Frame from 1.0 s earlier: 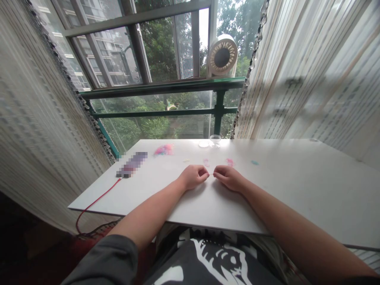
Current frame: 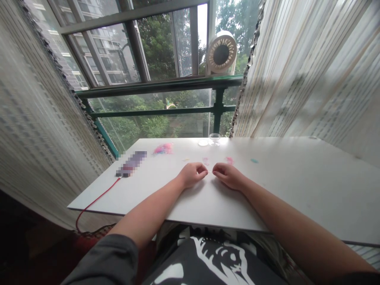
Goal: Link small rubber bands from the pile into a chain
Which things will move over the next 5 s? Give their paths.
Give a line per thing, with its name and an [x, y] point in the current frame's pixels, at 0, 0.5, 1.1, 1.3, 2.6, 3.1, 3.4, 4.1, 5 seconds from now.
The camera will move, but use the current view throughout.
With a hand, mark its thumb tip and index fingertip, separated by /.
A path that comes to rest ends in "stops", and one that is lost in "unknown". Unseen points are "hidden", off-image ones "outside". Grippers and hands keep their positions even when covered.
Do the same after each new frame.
small pink rubber band: [210, 172] [231, 161] [231, 160] [229, 161] hidden hidden hidden hidden hidden
small pink rubber band: hidden hidden hidden hidden hidden hidden [173, 157] [198, 163] [210, 170]
left hand: [207, 173]/[207, 173] [198, 165]/[198, 165] [196, 163]/[196, 164] [193, 161]/[193, 162] [169, 160]/[169, 156] [173, 159]/[173, 156] [173, 159]/[172, 158] [198, 163]/[196, 160] [209, 172]/[207, 170]
right hand: [215, 173]/[214, 175] [233, 163]/[231, 164] [233, 162]/[232, 162] [235, 159]/[234, 160] [219, 169]/[220, 173] [219, 171]/[219, 174] [219, 171]/[219, 174] [219, 172]/[219, 174] [212, 173]/[212, 172]

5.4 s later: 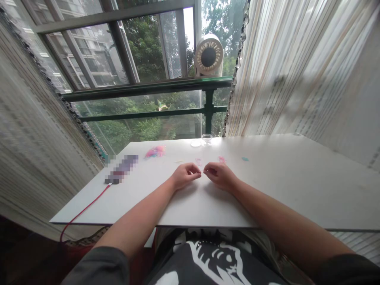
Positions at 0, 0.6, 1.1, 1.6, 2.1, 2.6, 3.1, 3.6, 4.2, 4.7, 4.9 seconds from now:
small pink rubber band: [202, 173] [202, 174] [201, 174] [201, 172] [201, 174] [201, 175] [202, 175] [203, 173] [203, 173] [202, 171] [212, 168]
left hand: [202, 175]/[200, 174] [200, 174]/[200, 174] [199, 175]/[199, 176] [198, 175]/[199, 176] [198, 176]/[198, 177] [199, 176]/[199, 177] [199, 176]/[199, 178] [199, 175]/[200, 177] [199, 174]/[199, 176] [198, 174]/[199, 174] [194, 171]/[194, 171]
right hand: [206, 173]/[206, 175] [206, 176]/[206, 176] [205, 175]/[204, 176] [205, 174]/[205, 176] [206, 175]/[206, 177] [206, 176]/[206, 177] [207, 175]/[207, 177] [210, 174]/[209, 176] [209, 174]/[208, 176] [209, 174]/[208, 175] [215, 169]/[214, 171]

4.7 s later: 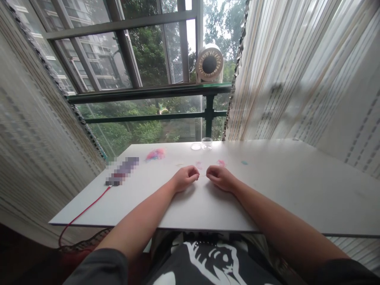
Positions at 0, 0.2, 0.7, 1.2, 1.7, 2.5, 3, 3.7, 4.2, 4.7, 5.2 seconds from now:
small pink rubber band: [202, 174] [212, 171] [223, 164] [222, 164] hidden hidden hidden hidden hidden hidden hidden
small purple rubber band: hidden hidden hidden hidden hidden [166, 163] [204, 177] stops
left hand: [198, 177]/[199, 177] [194, 174]/[194, 174] [193, 172]/[193, 173] [184, 166]/[185, 165] [160, 164]/[159, 162] [166, 163]/[166, 165] [202, 177]/[201, 179] stops
right hand: [209, 177]/[208, 178] [214, 172]/[214, 174] [225, 165]/[225, 167] [233, 160]/[228, 161] [211, 173]/[213, 178] [210, 174]/[212, 179] [207, 180]/[206, 179] stops

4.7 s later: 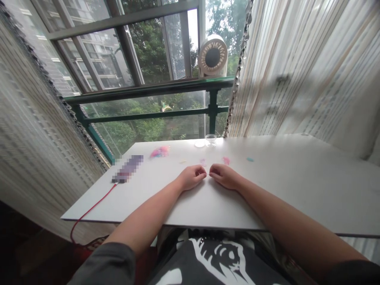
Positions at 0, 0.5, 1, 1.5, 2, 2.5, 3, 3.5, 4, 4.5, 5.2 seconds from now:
small purple rubber band: [208, 174] [207, 175] [207, 177] [207, 176] [207, 175] [207, 175] [208, 174] [207, 166] [205, 165] stops
left hand: [206, 175]/[206, 176] [205, 176]/[205, 176] [204, 177]/[204, 178] [204, 177]/[203, 178] [204, 176]/[203, 177] [203, 177]/[204, 177] [205, 174]/[205, 176] [188, 161]/[187, 163] [186, 160]/[185, 162] [179, 159]/[178, 161] [160, 161]/[160, 158]
right hand: [211, 175]/[211, 176] [211, 177]/[211, 177] [213, 177]/[213, 178] [212, 176]/[213, 177] [211, 176]/[212, 177] [212, 176]/[212, 177] [214, 175]/[212, 176] [209, 167]/[208, 168] [209, 164]/[208, 165] [210, 166]/[210, 167] [212, 170]/[216, 171]

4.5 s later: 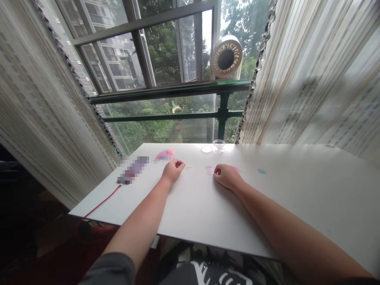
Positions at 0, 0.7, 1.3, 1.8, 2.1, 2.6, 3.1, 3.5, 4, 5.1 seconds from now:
small pink rubber band: hidden hidden hidden hidden hidden hidden [204, 165] [217, 176] stops
left hand: [184, 164]/[183, 166] [165, 164]/[166, 161] [167, 165]/[166, 160] [166, 165]/[165, 160] [168, 164]/[167, 162] [167, 161]/[167, 162] [204, 164]/[204, 166] [218, 177]/[217, 180] stops
right hand: [216, 175]/[216, 175] [218, 180]/[222, 181] [217, 180]/[222, 182] [217, 180]/[221, 182] [216, 179]/[221, 183] [216, 180]/[221, 183] [220, 183]/[220, 179] [220, 183]/[220, 180] [221, 179]/[221, 181] [223, 179]/[223, 180]

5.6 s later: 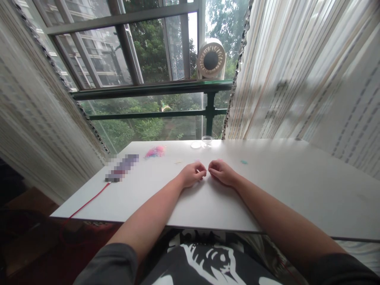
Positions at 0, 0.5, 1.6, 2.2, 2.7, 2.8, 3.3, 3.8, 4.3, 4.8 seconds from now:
small pink rubber band: [207, 170] [207, 172] [207, 173] [207, 175] [207, 169] [206, 168] [207, 168] [208, 175] [221, 165] [221, 164]
left hand: [206, 173]/[206, 174] [206, 172]/[206, 173] [206, 174]/[205, 173] [206, 177]/[202, 177] [198, 173]/[195, 174] [197, 173]/[194, 174] [196, 174]/[194, 174] [206, 178]/[202, 176] [198, 168]/[196, 168] [198, 168]/[196, 168]
right hand: [210, 171]/[210, 172] [209, 174]/[209, 174] [209, 174]/[210, 174] [209, 174]/[210, 175] [215, 167]/[216, 169] [216, 168]/[217, 169] [219, 167]/[220, 168] [211, 175]/[211, 176] [223, 167]/[223, 169] [227, 162]/[227, 164]

